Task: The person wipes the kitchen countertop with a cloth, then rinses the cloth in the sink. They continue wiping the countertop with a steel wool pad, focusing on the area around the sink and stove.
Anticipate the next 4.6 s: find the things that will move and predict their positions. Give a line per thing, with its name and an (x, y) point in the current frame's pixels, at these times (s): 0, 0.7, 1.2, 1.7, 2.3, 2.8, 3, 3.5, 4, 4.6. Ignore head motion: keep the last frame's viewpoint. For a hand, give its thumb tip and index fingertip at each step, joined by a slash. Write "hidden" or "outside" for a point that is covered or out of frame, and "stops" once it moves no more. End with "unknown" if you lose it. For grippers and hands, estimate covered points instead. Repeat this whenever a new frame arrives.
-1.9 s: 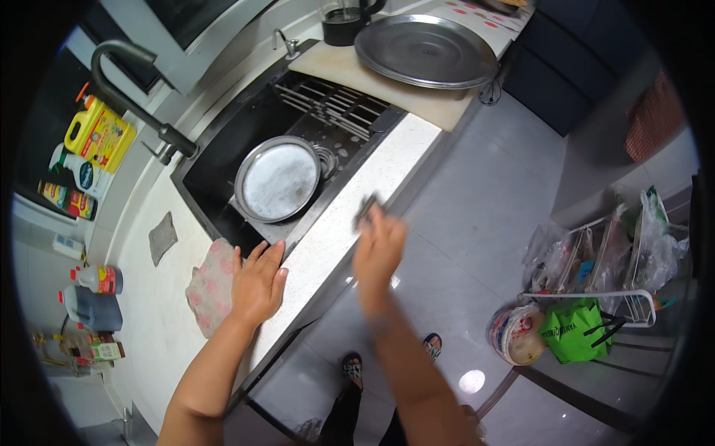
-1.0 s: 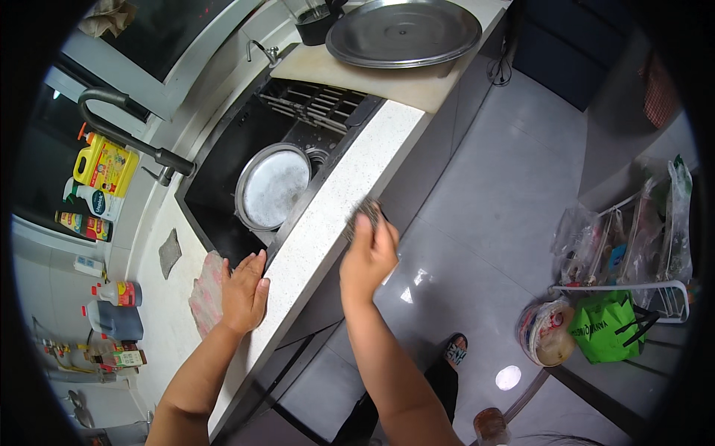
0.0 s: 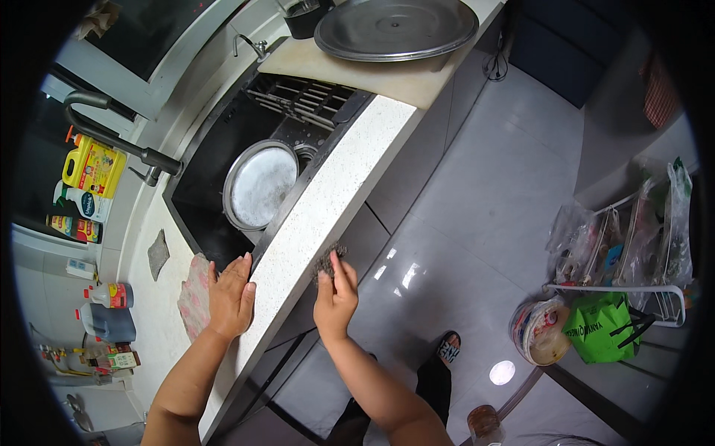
steel wool pad: (331, 261) (282, 314) (259, 352) (279, 341) (277, 316) (304, 280) (292, 304) (303, 269) (268, 307) (249, 344)
left hand: (250, 285)/(247, 255) (258, 280)/(254, 251) (235, 360)/(222, 333) (241, 367)/(227, 338) (240, 361)/(227, 337) (252, 369)/(227, 334) (256, 363)/(224, 332) (251, 349)/(215, 338) (244, 341)/(221, 338) (220, 384)/(210, 380)
right hand: (330, 259)/(340, 239) (281, 312)/(294, 295) (262, 352)/(263, 340) (281, 337)/(289, 323) (280, 327)/(279, 314) (303, 297)/(301, 281) (296, 309)/(289, 297) (318, 268)/(308, 259) (289, 296)/(270, 309) (256, 336)/(245, 350)

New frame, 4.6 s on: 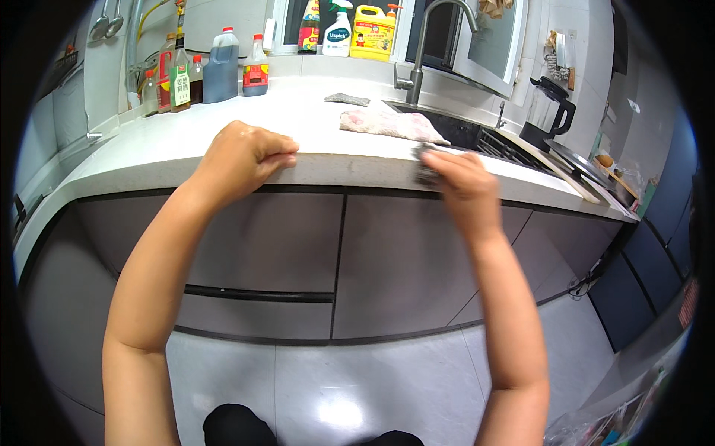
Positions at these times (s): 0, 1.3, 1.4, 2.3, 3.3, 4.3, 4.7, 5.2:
steel wool pad: (428, 163) (401, 179) (323, 172) (570, 207) (298, 164) (416, 155) (384, 149) (377, 145)
left hand: (289, 158)/(292, 142) (237, 180)/(234, 144) (232, 179)/(228, 143) (190, 178)/(203, 145) (179, 200)/(158, 161) (168, 216)/(141, 180) (183, 185)/(164, 148) (183, 186)/(164, 152)
right hand: (438, 170)/(426, 156) (399, 198)/(389, 180) (343, 188)/(331, 169) (565, 205)/(568, 202) (317, 174)/(300, 158) (411, 167)/(411, 148) (373, 155)/(375, 140) (372, 153)/(373, 142)

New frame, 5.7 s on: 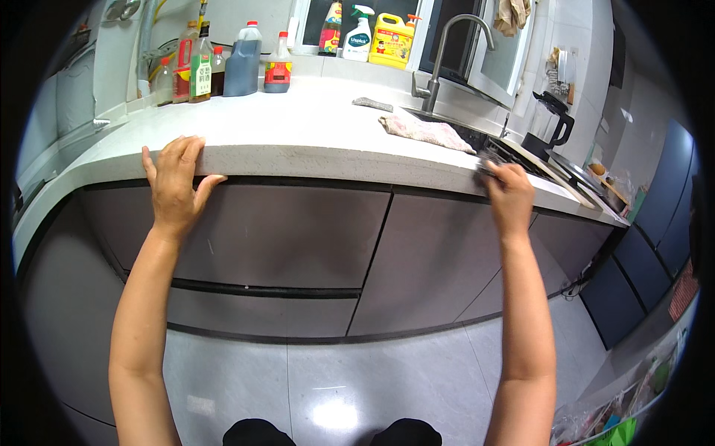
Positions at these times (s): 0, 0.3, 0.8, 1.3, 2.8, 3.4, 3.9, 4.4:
steel wool pad: (488, 169) (380, 168) (484, 187) (503, 195) (383, 172) (412, 186) (427, 185) (278, 165)
right hand: (479, 173)/(481, 162) (388, 177)/(386, 167) (476, 197)/(476, 188) (491, 192)/(495, 189) (395, 184)/(396, 181) (424, 196)/(421, 193) (435, 196)/(434, 186) (292, 179)/(290, 179)

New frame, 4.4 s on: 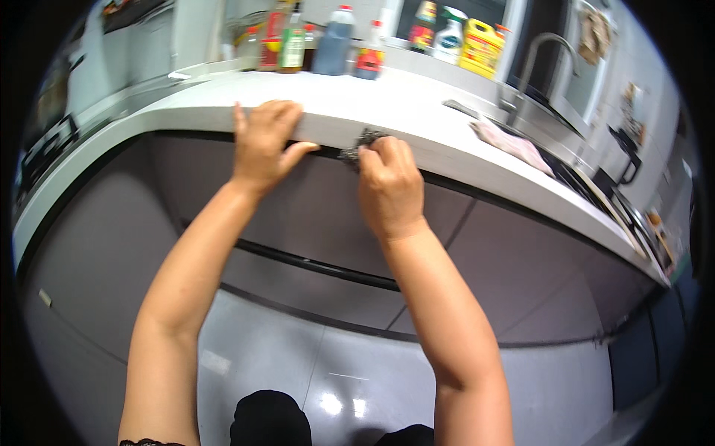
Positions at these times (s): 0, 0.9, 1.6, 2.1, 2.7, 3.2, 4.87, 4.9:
steel wool pad: (364, 148) (271, 130) (193, 110) (185, 126) (195, 130) (271, 148) (393, 163) (390, 162)
left hand: (302, 145)/(293, 104) (241, 170)/(233, 129) (210, 189)/(191, 148) (175, 201)/(153, 161) (180, 221)/(157, 182) (197, 225)/(176, 184) (231, 156)/(217, 110) (233, 157)/(217, 110)
right hand: (375, 164)/(374, 163) (273, 148)/(265, 135) (205, 127)/(202, 120) (193, 142)/(193, 137) (210, 147)/(204, 137) (280, 163)/(272, 151) (401, 173)/(388, 162) (396, 169)/(382, 158)

